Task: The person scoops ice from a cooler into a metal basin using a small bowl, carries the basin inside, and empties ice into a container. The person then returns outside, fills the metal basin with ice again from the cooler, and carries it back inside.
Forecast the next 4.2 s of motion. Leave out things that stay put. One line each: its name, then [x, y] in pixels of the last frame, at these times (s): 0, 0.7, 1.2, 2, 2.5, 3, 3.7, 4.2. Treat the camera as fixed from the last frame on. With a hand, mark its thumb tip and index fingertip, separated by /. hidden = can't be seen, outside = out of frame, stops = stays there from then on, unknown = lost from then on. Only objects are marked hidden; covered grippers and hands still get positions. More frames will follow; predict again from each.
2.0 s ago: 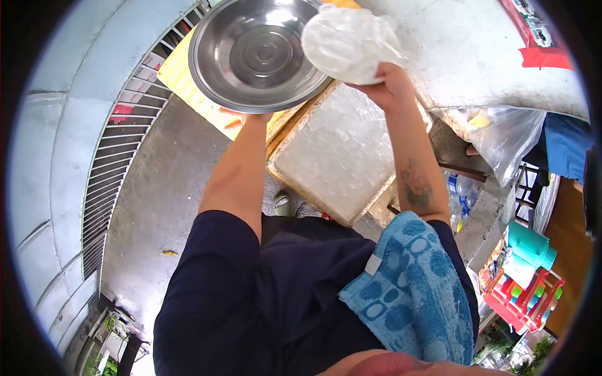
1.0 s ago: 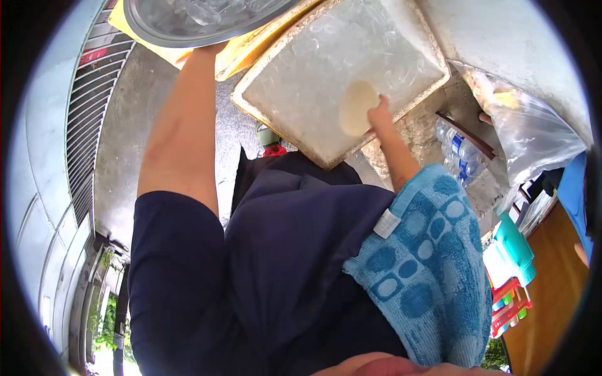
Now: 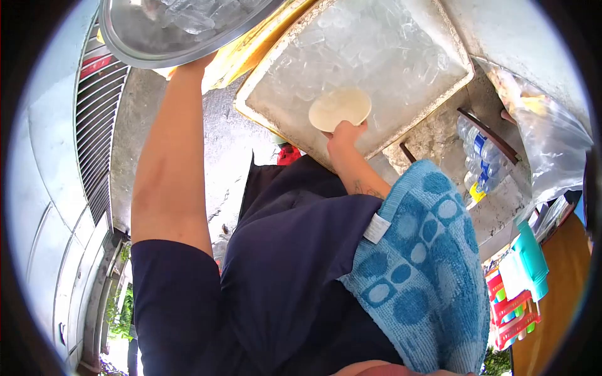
small white plastic bowl: [340, 109] [339, 56] [350, 38] hidden [431, 57] [386, 44] [373, 25] [380, 13]
left hand: [220, 29]/[211, 15] [208, 31]/[201, 20] unknown
right hand: [342, 117]/[358, 109] [342, 63]/[358, 48] [362, 55]/[368, 35] unknown

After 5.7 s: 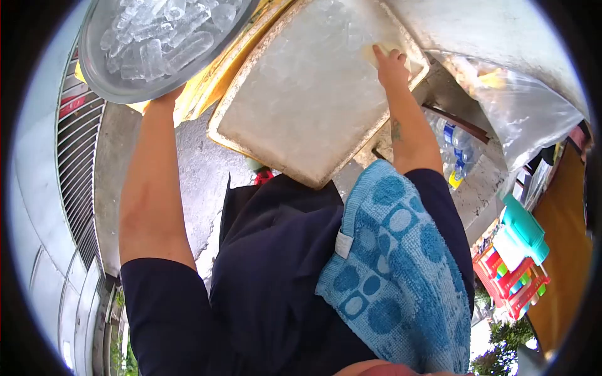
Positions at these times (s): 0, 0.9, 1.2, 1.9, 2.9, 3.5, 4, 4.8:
round metal basin: [166, 36] [156, 45] [157, 43] [169, 28] hidden hidden hidden hidden
small white plastic bowl: [380, 55] [339, 93] [333, 74] [326, 49] outside [351, 104] [325, 75] [312, 45]
left hand: [185, 58]/[176, 40] [176, 61]/[173, 51] [169, 65]/[163, 50] [198, 49]/[183, 41] unknown
right hand: [388, 59]/[382, 40] [342, 99]/[350, 83] [335, 80]/[347, 64] [333, 60]/[336, 41] unknown

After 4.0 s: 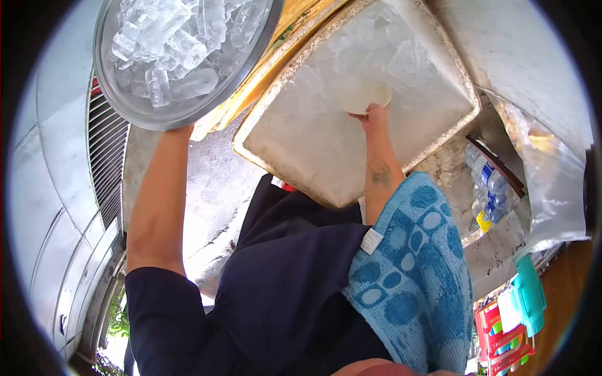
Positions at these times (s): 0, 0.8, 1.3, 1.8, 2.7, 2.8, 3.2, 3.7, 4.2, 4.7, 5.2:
small white plastic bowl: [366, 98] [356, 61] [366, 72] [379, 84] [431, 83] [422, 121] [412, 91] [393, 78] [376, 65] [365, 68] [381, 87]
right hand: [368, 108]/[379, 88] [367, 78]/[372, 57] [384, 86]/[383, 63] [420, 126]/[414, 79] [441, 93]/[469, 75] [427, 123]/[451, 115] [410, 96]/[426, 85] [394, 87]/[409, 73] [384, 73]/[390, 59] [379, 82]/[382, 63] [397, 113]/[400, 84]

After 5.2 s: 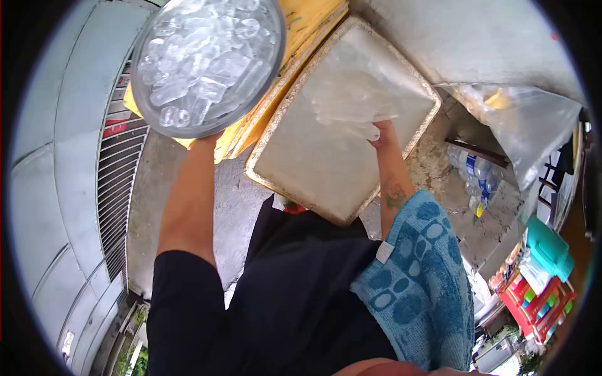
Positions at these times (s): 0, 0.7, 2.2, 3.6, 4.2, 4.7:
small white plastic bowl: [356, 102] [227, 36] [391, 130] [353, 87] [360, 105] [327, 93]
right hand: [372, 118]/[369, 96] [252, 47]/[256, 10] [392, 132]/[411, 125] [358, 91]/[362, 80] [376, 119]/[372, 102] [354, 127]/[349, 87]

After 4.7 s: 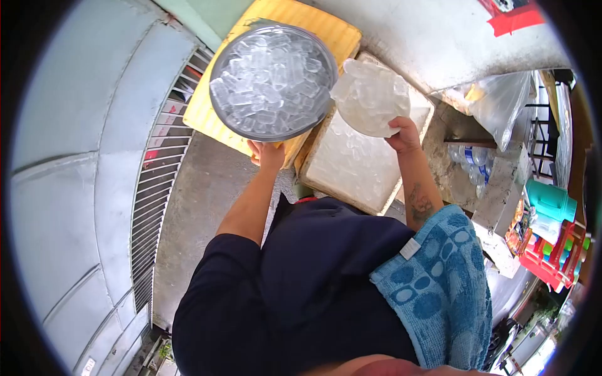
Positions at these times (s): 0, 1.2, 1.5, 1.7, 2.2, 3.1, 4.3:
round metal basin: hidden [262, 85] [262, 85] [262, 85] [262, 85] [262, 85] [287, 117]
small white plastic bowl: [373, 102] [314, 79] [323, 73] [326, 70] [344, 85] [382, 105] hidden
right hand: [393, 120]/[384, 98] [335, 81]/[334, 58] [337, 74]/[342, 50] [335, 75]/[349, 48] [358, 84]/[365, 55] [395, 114]/[403, 95] [357, 103]/[343, 101]

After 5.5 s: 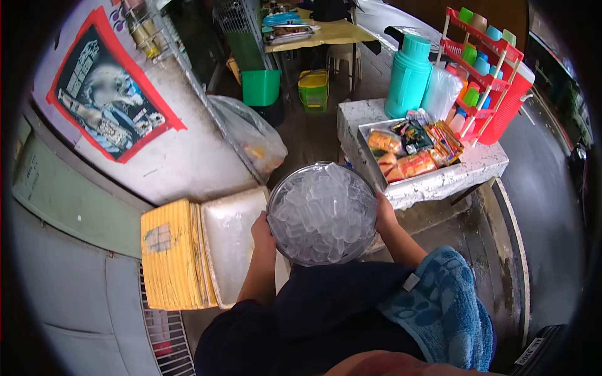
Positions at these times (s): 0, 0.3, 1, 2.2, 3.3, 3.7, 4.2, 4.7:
round metal basin: [323, 215] [311, 153] [308, 80] [226, 82] [229, 109] [227, 120] [227, 123] [220, 119]
left hand: [263, 207]/[271, 208] [258, 150]/[265, 151] [265, 93]/[269, 94] [217, 108]/[221, 112] [241, 127]/[244, 126] [245, 140]/[246, 137] [246, 141]/[247, 138] [236, 133]/[236, 131]
right hand: [377, 186]/[366, 188] [365, 136]/[359, 139] [348, 67]/[345, 71] [223, 73]/[224, 77] [215, 108]/[219, 110] [212, 119]/[212, 122] [210, 122]/[211, 124] [206, 119]/[207, 122]

